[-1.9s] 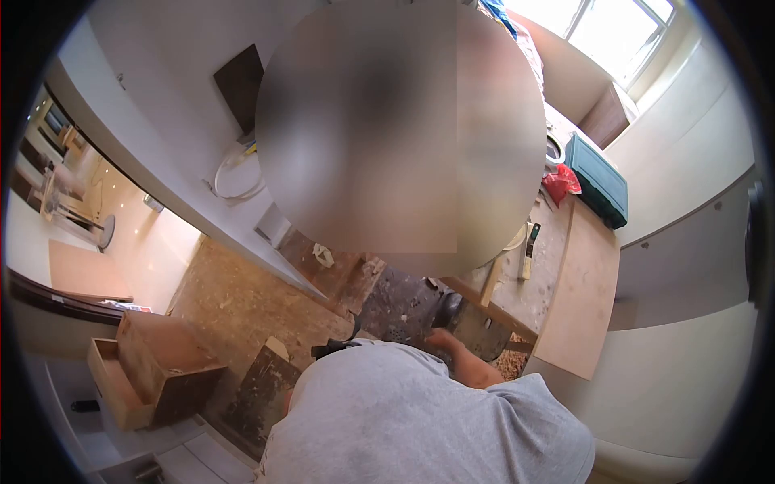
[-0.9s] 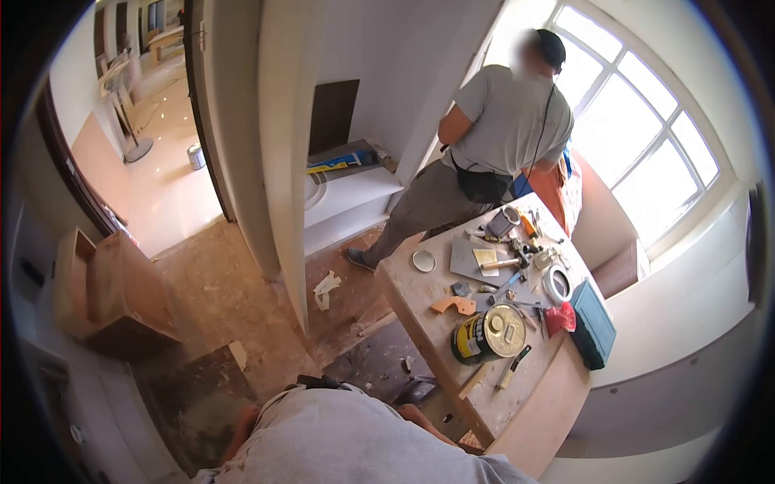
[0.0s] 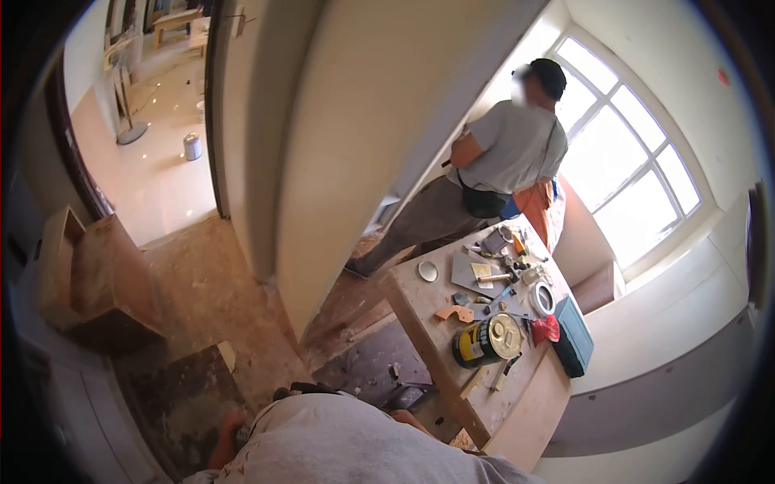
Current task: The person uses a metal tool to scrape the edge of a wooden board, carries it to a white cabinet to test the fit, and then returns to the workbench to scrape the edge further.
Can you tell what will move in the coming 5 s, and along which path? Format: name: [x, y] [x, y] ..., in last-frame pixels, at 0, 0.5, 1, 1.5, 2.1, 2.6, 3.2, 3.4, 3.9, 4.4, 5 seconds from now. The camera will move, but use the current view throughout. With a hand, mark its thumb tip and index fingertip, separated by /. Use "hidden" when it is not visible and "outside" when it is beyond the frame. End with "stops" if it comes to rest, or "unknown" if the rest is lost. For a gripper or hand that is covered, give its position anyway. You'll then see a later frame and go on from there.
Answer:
left hand: [247, 409]/[243, 410] [244, 411]/[238, 413] [269, 446]/[263, 448] [268, 436]/[263, 440] [264, 429]/[259, 434] [260, 417]/[254, 419] [258, 417]/[252, 417] [258, 417]/[252, 416] [275, 417]/[267, 416] [276, 407]/[270, 404] [354, 386]/[349, 381]
right hand: [386, 416]/[388, 413] [365, 368]/[368, 368] [360, 362]/[362, 361] [379, 381]/[379, 376] [385, 399]/[386, 394] [394, 413]/[390, 410] [393, 419]/[396, 420] [395, 425]/[399, 425] [402, 421]/[403, 421] [409, 441]/[409, 445] outside

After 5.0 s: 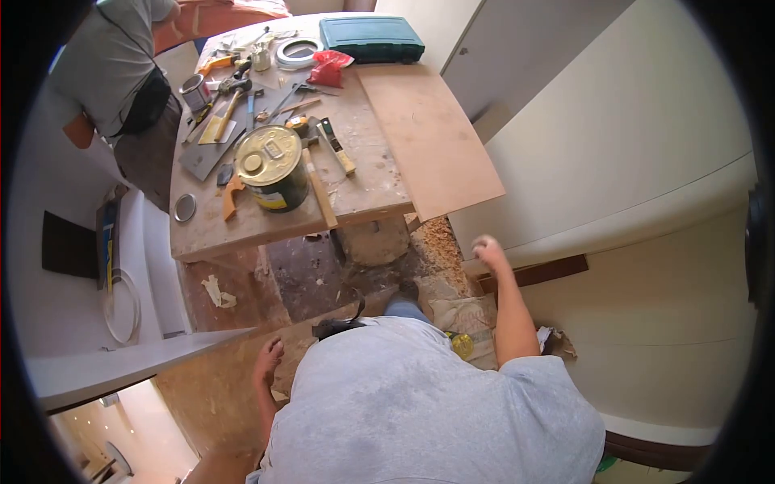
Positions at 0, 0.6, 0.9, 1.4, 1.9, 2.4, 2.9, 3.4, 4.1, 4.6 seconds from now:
rectangular plywood board: [427, 133] [424, 132] [428, 135] [435, 150] [431, 154] [434, 153] [458, 103] [434, 312] outside outside
left hand: [280, 339]/[279, 335] [400, 225]/[388, 224] [410, 208]/[398, 213] [426, 237]/[423, 243] [408, 205]/[408, 223] [413, 204]/[414, 220] [463, 218]/[441, 224] unknown
right hand: [474, 241]/[473, 243] [484, 166]/[481, 173] [484, 172]/[479, 181] [496, 188]/[489, 197] [479, 134]/[467, 142] [471, 129]/[463, 137] [497, 103]/[480, 102] unknown

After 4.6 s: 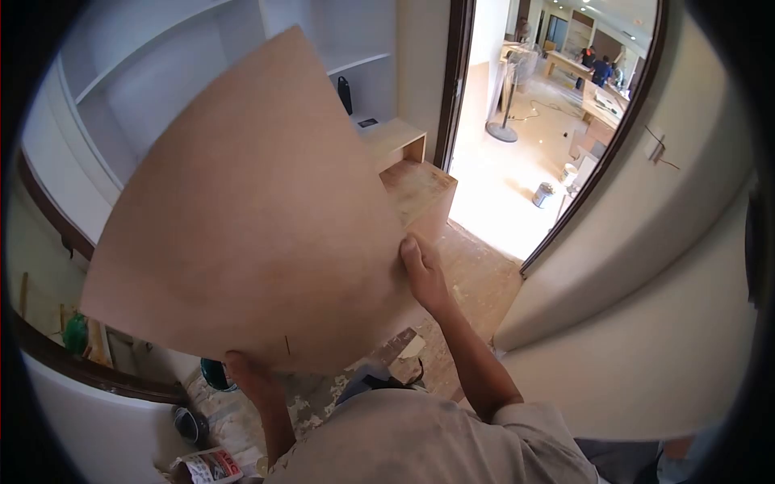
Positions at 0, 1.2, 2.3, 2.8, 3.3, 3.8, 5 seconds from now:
rectangular plywood board: [254, 218] [353, 70] [377, 92] [363, 63] [363, 58] [351, 56] [342, 70]
left hand: [239, 350]/[237, 333] [328, 76]/[318, 82] [340, 48]/[327, 50] [332, 50]/[316, 56] [333, 48]/[322, 52] [269, 7]/[237, 15] [250, 17]/[241, 25]
right hand: [407, 236]/[400, 251] [400, 59]/[391, 65] [482, 195]/[483, 199] [485, 73]/[482, 75] [408, 16]/[405, 15] [388, 22]/[381, 26] [383, 45]/[380, 45]

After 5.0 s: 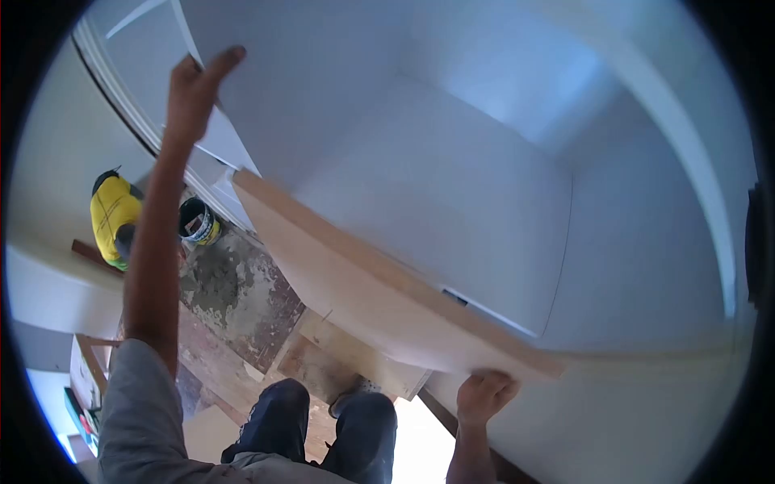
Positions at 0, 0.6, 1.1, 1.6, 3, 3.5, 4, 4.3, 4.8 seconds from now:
rectangular plywood board: [375, 302] [359, 314] [364, 330] [344, 313] hidden hidden hidden hidden hidden
left hand: [237, 51]/[235, 55] [229, 74]/[227, 75] [196, 193]/[219, 188] [246, 234]/[266, 243] unknown
right hand: [481, 368]/[491, 357] [471, 369]/[474, 355] stops

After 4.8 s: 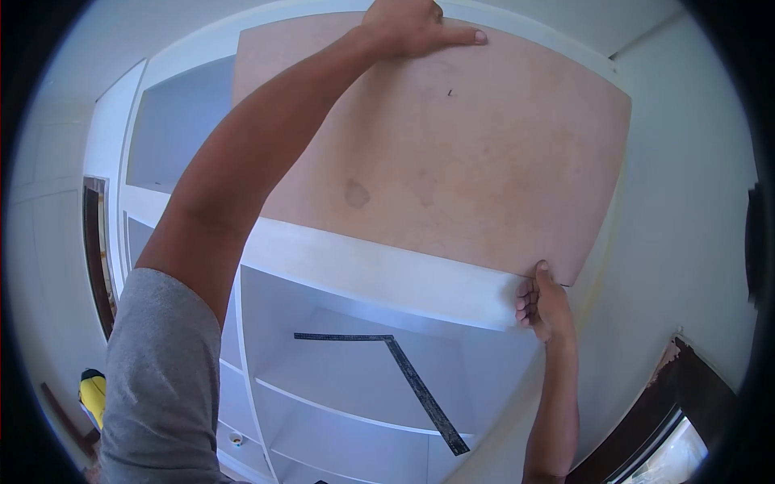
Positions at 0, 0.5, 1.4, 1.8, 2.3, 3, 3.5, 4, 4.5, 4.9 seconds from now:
rectangular plywood board: [426, 145] [424, 149] [379, 151] [367, 144] [369, 139] [396, 141] [416, 146] [400, 142] [381, 141] [373, 136]
left hand: [486, 38]/[413, 41] [481, 46]/[416, 49] [261, 149]/[236, 115] [251, 215]/[230, 180] [255, 210]/[234, 176] [255, 209]/[236, 174] [258, 210]/[243, 170] [254, 210]/[236, 172] stops
right hand: [544, 257]/[525, 291] [486, 142]/[496, 128] [439, 93]/[452, 93] [447, 97]/[459, 101] [444, 100]/[455, 103] [444, 101]/[455, 98] [446, 102]/[457, 98] [441, 101]/[451, 98] stops

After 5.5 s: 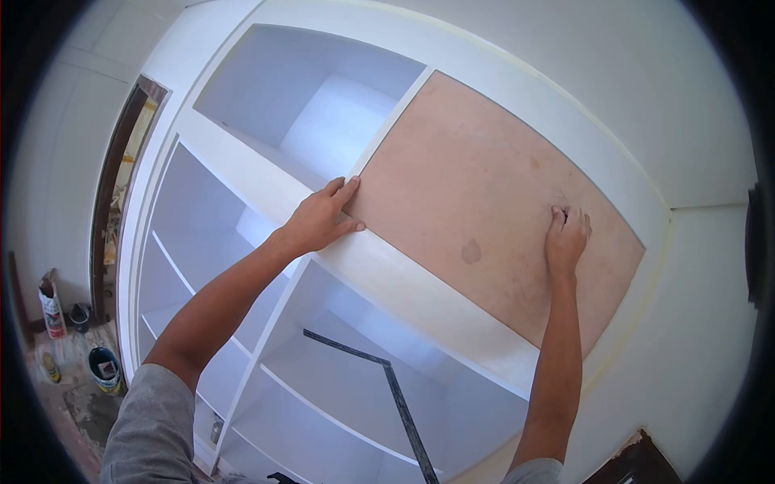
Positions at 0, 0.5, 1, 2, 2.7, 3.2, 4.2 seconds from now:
rectangular plywood board: [500, 209] [487, 214] [485, 213] [484, 216] [500, 245] [519, 248] [484, 212]
left hand: [361, 222]/[353, 173] [339, 208]/[338, 176] [345, 209]/[338, 186] [345, 211]/[338, 193] [347, 212]/[339, 193] [345, 209]/[338, 193] [344, 207]/[334, 199]

